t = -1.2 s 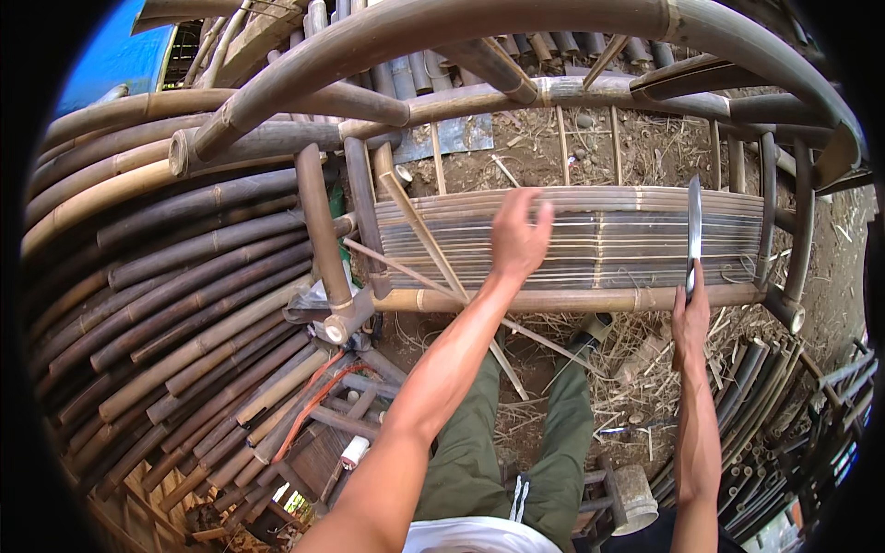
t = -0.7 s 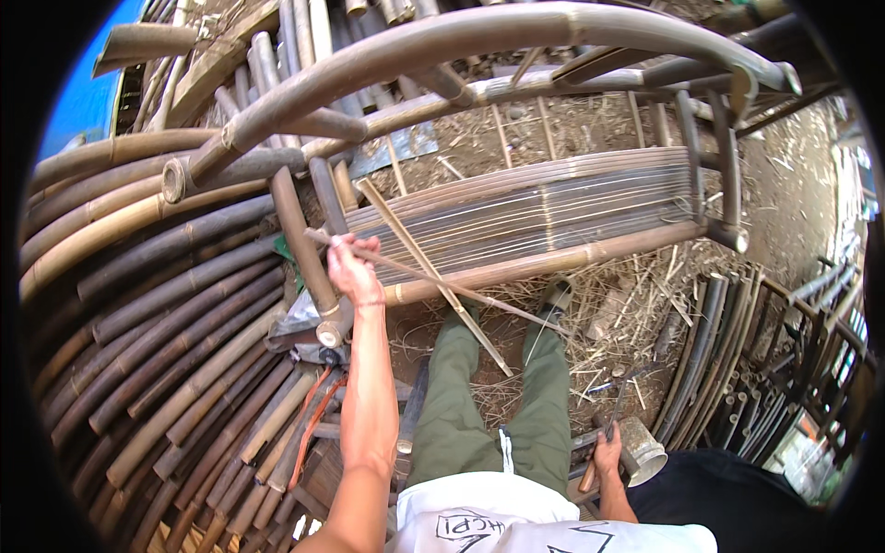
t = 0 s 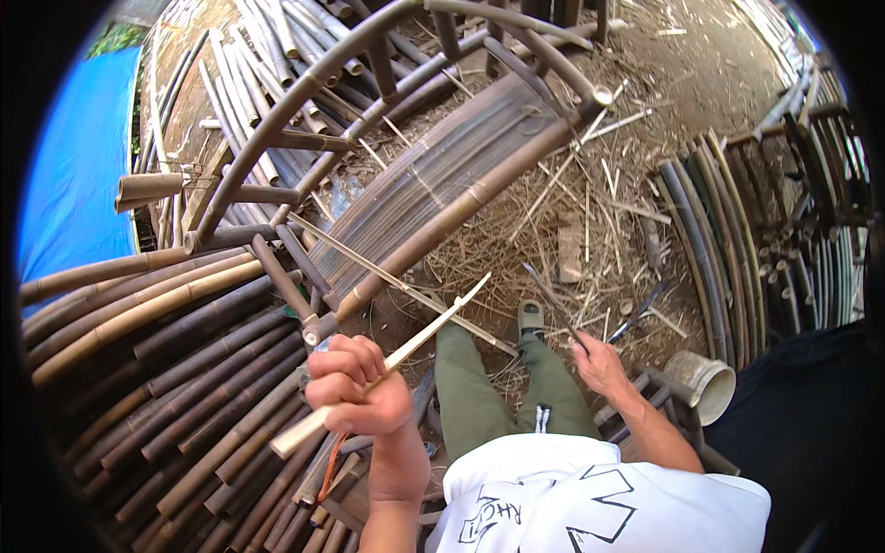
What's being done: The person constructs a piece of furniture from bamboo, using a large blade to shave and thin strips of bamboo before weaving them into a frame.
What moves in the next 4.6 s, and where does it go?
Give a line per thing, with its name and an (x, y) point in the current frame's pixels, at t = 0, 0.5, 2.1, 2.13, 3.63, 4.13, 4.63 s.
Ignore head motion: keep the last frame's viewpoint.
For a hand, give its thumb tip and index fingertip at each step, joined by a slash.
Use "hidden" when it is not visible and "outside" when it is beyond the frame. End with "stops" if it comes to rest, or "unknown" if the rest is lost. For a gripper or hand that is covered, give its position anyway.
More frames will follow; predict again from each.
large steel blade with wooden handle: (556, 307) (497, 316) (590, 302) (583, 309) (422, 358) (488, 136) (396, 489)
long thin bamboo strip: (408, 348) (476, 340) (471, 396) (466, 407) (415, 380) (441, 376) (339, 460)
left hand: (326, 421)/(355, 385) (424, 453)/(438, 406) (444, 502)/(428, 472) (450, 491)/(432, 462) (451, 539)/(439, 526) (450, 547)/(443, 536) (392, 530)/(384, 491)
right hand: (575, 347)/(573, 335) (521, 345)/(523, 339) (559, 299)/(555, 314) (551, 306)/(547, 319) (477, 379)/(495, 313) (538, 176)/(552, 142) (434, 490)/(445, 455)

